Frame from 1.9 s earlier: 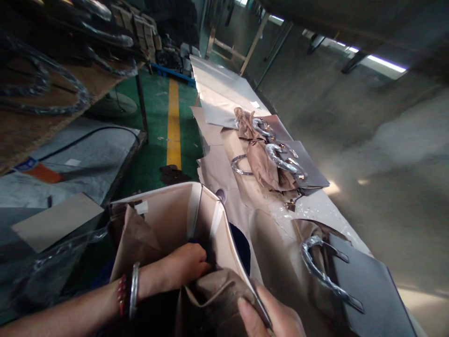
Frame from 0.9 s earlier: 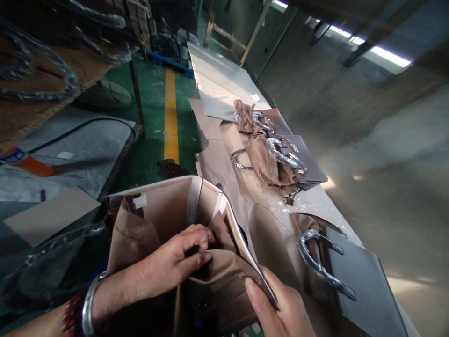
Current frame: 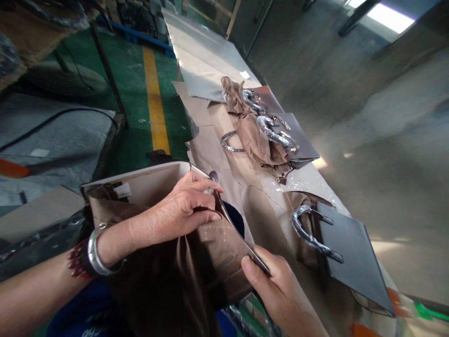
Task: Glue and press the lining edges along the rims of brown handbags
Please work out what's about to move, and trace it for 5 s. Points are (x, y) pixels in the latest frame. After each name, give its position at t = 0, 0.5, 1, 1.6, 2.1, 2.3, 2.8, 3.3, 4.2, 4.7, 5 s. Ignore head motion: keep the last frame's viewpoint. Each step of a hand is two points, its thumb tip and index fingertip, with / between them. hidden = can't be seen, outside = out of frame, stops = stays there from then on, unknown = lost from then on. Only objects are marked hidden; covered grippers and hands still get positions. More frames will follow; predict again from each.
brown handbag with fabric lining: (181, 251) (184, 248) (186, 249) (185, 250) (183, 255) (183, 254) (191, 256) (196, 251) (198, 245) stops
left hand: (220, 216)/(209, 220) (224, 217)/(214, 220) (227, 221)/(216, 227) (229, 222)/(219, 228) (229, 225)/(220, 232) (230, 227)/(221, 234) (210, 229)/(196, 231) (212, 199)/(214, 184) (219, 197)/(230, 185) (216, 197)/(223, 197) (218, 195)/(215, 198)
right hand: (240, 258)/(239, 274) (246, 257)/(250, 277) (251, 257)/(262, 279) (253, 261)/(264, 280) (243, 269)/(249, 284) (231, 262)/(248, 278) (240, 244)/(246, 264) (239, 256)/(259, 274) (243, 255)/(261, 272) (241, 250)/(259, 267) (240, 253)/(257, 269)

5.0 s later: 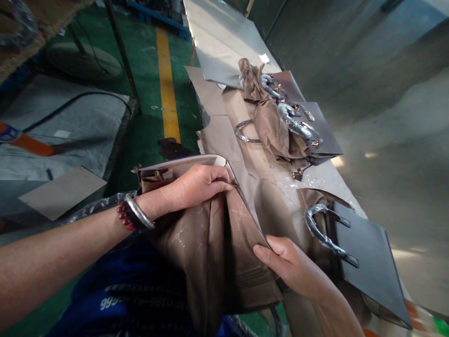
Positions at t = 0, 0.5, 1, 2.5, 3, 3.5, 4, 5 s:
brown handbag with fabric lining: (209, 234) (211, 236) (212, 236) (209, 233) (206, 229) (209, 228) (218, 237) (208, 240)
left hand: (231, 185)/(228, 188) (230, 186)/(235, 174) (234, 187)/(243, 177) (230, 186)/(235, 188) (230, 186)/(234, 189) (234, 184)/(233, 186) (243, 184)/(237, 189) (232, 190)/(223, 192)
right hand: (252, 246)/(268, 264) (253, 247)/(266, 264) (252, 248)/(270, 265) (236, 216)/(236, 229) (238, 218)/(247, 231) (246, 229)/(249, 239) (289, 255)/(288, 268) (266, 220)/(261, 226)

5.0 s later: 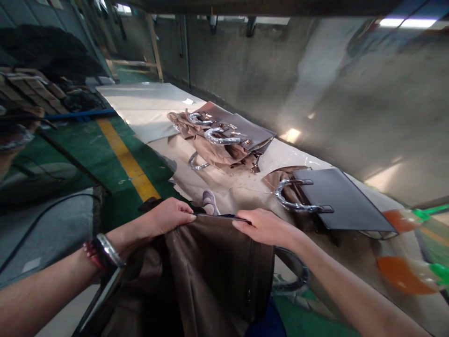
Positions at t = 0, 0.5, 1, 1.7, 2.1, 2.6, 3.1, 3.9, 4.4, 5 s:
brown handbag with fabric lining: (196, 273) (193, 282) (191, 285) (182, 291) (182, 291) (184, 293) (197, 259) (179, 222) (138, 276) (173, 275)
left hand: (196, 218)/(194, 223) (191, 219)/(192, 224) (192, 220)/(197, 220) (183, 236)/(181, 247) (184, 230)/(178, 237) (184, 230)/(177, 237) (124, 304)/(101, 242) (108, 173)/(131, 155) (141, 208)/(151, 208) (160, 252)/(168, 246)
right hand: (237, 223)/(240, 230) (213, 223)/(221, 229) (195, 229)/(204, 228) (194, 231)/(200, 236) (192, 234)/(205, 236) (190, 232)/(206, 236) (213, 204)/(232, 216) (228, 192)/(229, 211) unknown

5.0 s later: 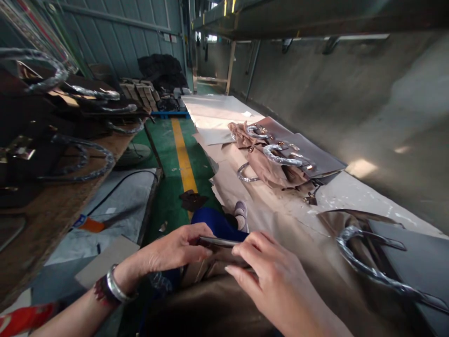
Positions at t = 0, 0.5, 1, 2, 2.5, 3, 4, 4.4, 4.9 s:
brown handbag with fabric lining: (217, 286) (209, 279) (200, 282) (192, 286) (190, 283) (189, 292) (201, 307) (200, 306) (195, 304)
left hand: (210, 255)/(215, 251) (190, 261)/(197, 230) (188, 246)/(196, 245) (187, 243)/(194, 236) (199, 239)/(202, 235) (194, 233)/(195, 231) (206, 240)/(203, 237) (204, 240)/(201, 238) (201, 241)/(199, 240)
right hand: (237, 264)/(237, 263) (223, 253)/(224, 254) (215, 256)/(209, 247) (214, 239)/(211, 247) (213, 238)/(209, 246) (209, 250)/(216, 251) (232, 245)/(236, 253) (231, 242)/(235, 251) (227, 241)/(234, 248)

